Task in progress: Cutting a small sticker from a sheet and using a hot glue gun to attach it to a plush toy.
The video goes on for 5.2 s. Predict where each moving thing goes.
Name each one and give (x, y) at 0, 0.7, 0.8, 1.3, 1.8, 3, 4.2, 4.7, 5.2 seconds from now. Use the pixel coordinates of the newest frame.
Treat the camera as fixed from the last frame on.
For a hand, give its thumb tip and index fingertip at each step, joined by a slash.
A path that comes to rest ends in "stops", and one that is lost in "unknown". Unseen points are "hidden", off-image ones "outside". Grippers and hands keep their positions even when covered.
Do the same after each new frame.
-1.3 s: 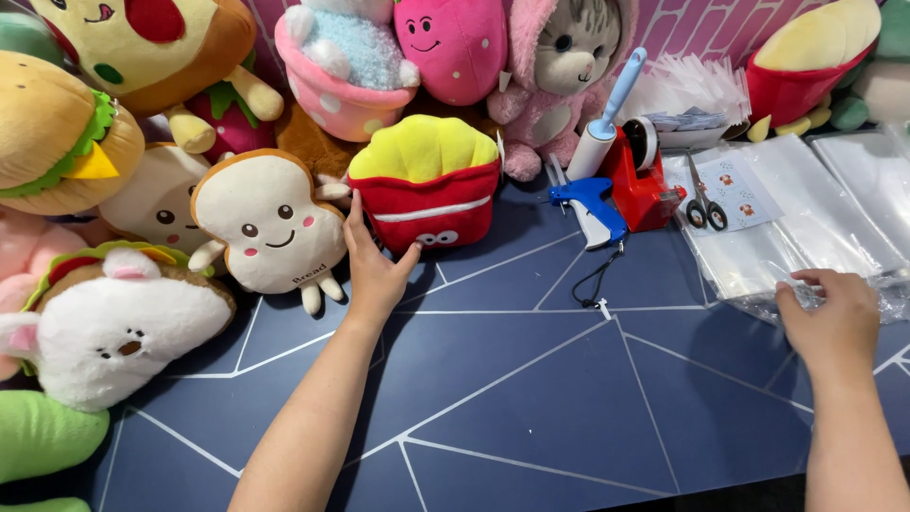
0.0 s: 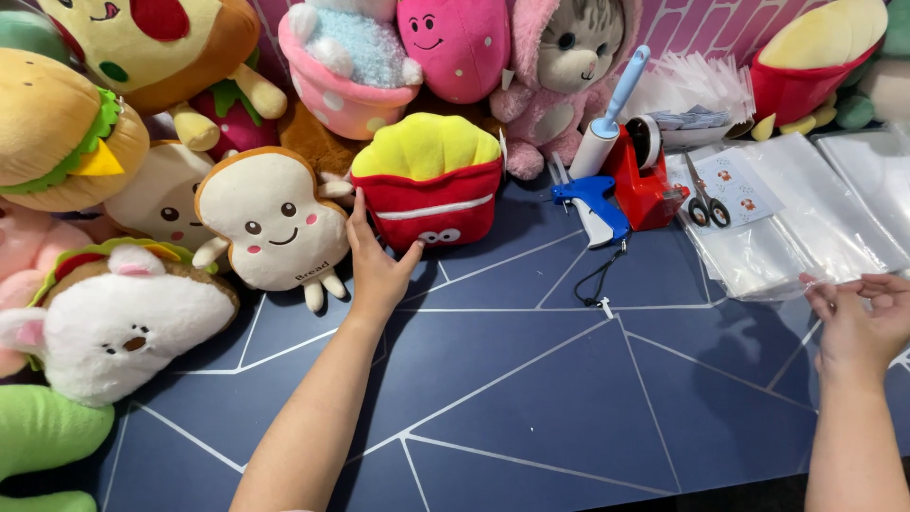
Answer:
right hand: (835, 285)/(869, 282) (793, 280)/(803, 279) (804, 280)/(807, 283) (805, 283)/(801, 275) (793, 293)/(775, 286) (757, 310)/(761, 320) (766, 283)/(783, 235) (755, 285)/(753, 286) (751, 292)/(755, 291)

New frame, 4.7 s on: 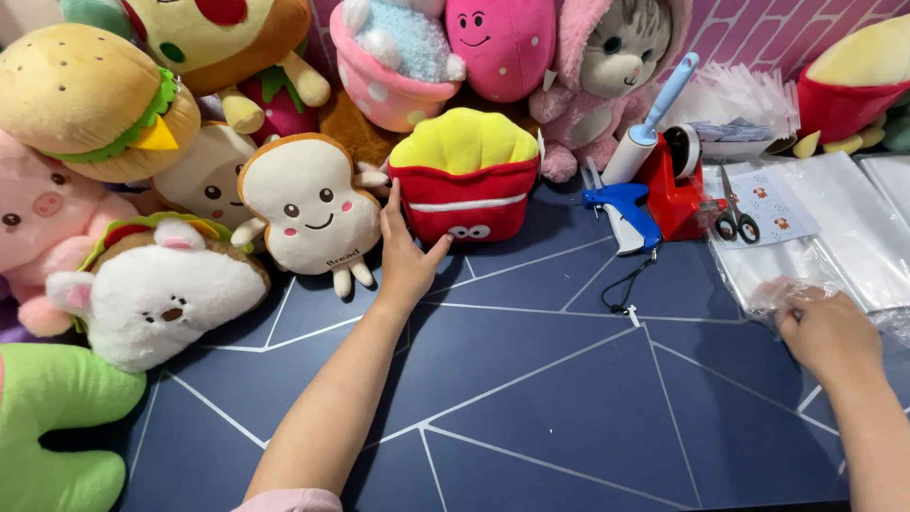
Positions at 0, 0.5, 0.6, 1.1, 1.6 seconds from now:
right hand: (786, 305)/(783, 306) (781, 312)/(785, 312) (783, 306)/(787, 309) (797, 303)/(800, 302) (821, 314)/(819, 310)

